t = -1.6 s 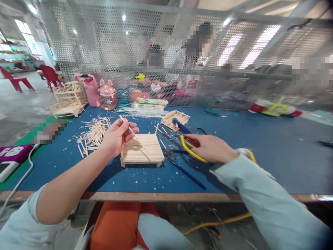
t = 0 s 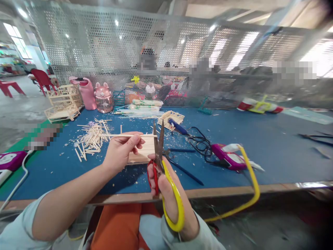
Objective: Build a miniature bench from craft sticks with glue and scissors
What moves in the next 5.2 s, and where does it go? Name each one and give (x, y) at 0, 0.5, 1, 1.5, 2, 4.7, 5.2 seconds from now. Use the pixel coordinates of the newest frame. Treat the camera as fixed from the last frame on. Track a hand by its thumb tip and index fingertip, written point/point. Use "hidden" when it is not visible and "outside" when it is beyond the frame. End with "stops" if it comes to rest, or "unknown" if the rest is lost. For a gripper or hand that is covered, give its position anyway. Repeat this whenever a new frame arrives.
red and yellow scissors: (159, 160) (160, 160) (160, 158) (160, 158) (161, 157) (162, 155) (198, 146)
long wooden stick: (130, 135) (131, 138) (131, 140) (131, 139) (131, 140) (132, 129) (159, 157)
left hand: (141, 135)/(143, 136) (143, 136)/(144, 138) (144, 138)/(145, 139) (143, 139)/(146, 139) (142, 139)/(145, 138) (143, 138)/(142, 147) (153, 156)/(160, 157)
right hand: (160, 172)/(149, 157) (160, 171)/(150, 156) (159, 173)/(150, 155) (163, 175)/(148, 155) (165, 175)/(150, 155) (159, 157)/(154, 155) (174, 146)/(185, 139)

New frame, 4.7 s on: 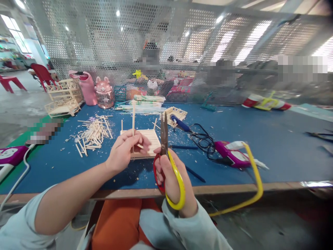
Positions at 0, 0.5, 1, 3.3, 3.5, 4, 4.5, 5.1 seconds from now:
red and yellow scissors: (165, 152) (204, 143) (181, 144) (162, 151) (169, 150) (196, 144) (183, 145) (161, 155)
long wooden stick: (134, 125) (161, 153) (135, 144) (135, 134) (140, 137) (149, 158) (132, 146) (126, 136)
left hand: (145, 134)/(144, 143) (155, 152)/(162, 154) (156, 150)/(156, 148) (144, 132)/(147, 134) (148, 135)/(151, 131) (151, 147)/(158, 170) (152, 144)/(141, 159) (143, 130)/(138, 147)
right hand: (161, 154)/(156, 152) (177, 143)/(189, 135) (160, 146)/(169, 139) (156, 155)/(149, 154) (163, 152)/(157, 151) (172, 145)/(180, 138) (160, 146)/(170, 137) (149, 161)/(150, 150)

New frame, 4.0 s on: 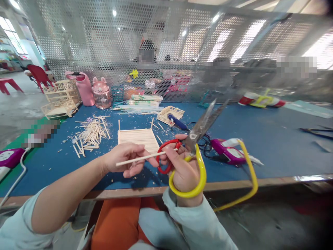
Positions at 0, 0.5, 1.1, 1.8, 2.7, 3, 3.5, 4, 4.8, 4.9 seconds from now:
red and yellow scissors: (191, 142) (178, 143) (157, 154) (153, 154) (190, 153) (180, 140) (190, 136) stops
long wooden stick: (146, 157) (129, 146) (123, 136) (124, 142) (122, 143) (127, 154) (131, 138) (138, 116) (136, 118) (136, 119)
left hand: (148, 146)/(155, 169) (148, 143)/(138, 158) (140, 130)/(135, 146) (141, 137)/(136, 153) (140, 141)/(139, 155) (149, 155)/(147, 170) (148, 132)/(149, 152) (150, 113)/(146, 132) (121, 122)/(122, 116) (120, 121)/(122, 117)
right hand: (167, 143)/(176, 136) (156, 145)/(166, 136) (145, 160)/(146, 149) (147, 164)/(142, 152) (196, 165)/(191, 155) (186, 142)/(180, 136) (160, 139)/(152, 139) (159, 118)/(154, 120) (153, 117)/(148, 117) (153, 118)/(148, 117)

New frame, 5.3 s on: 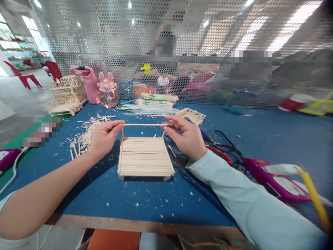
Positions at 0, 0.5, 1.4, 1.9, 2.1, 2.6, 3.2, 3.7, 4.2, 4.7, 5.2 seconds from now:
left hand: (123, 125)/(125, 122) (124, 124)/(124, 122) (123, 123)/(126, 129) (123, 121)/(125, 124) (124, 122)/(125, 124) (124, 122)/(124, 125) (125, 126)/(125, 128) (124, 125)/(123, 130) (123, 124)/(124, 126) (121, 122)/(126, 125) (124, 123)/(127, 126)
right hand: (164, 128)/(162, 119) (165, 124)/(164, 125) (165, 124)/(164, 125) (165, 124)/(164, 125) (165, 124)/(164, 125) (166, 126)/(163, 124) (166, 129)/(166, 125) (167, 130)/(165, 127) stops

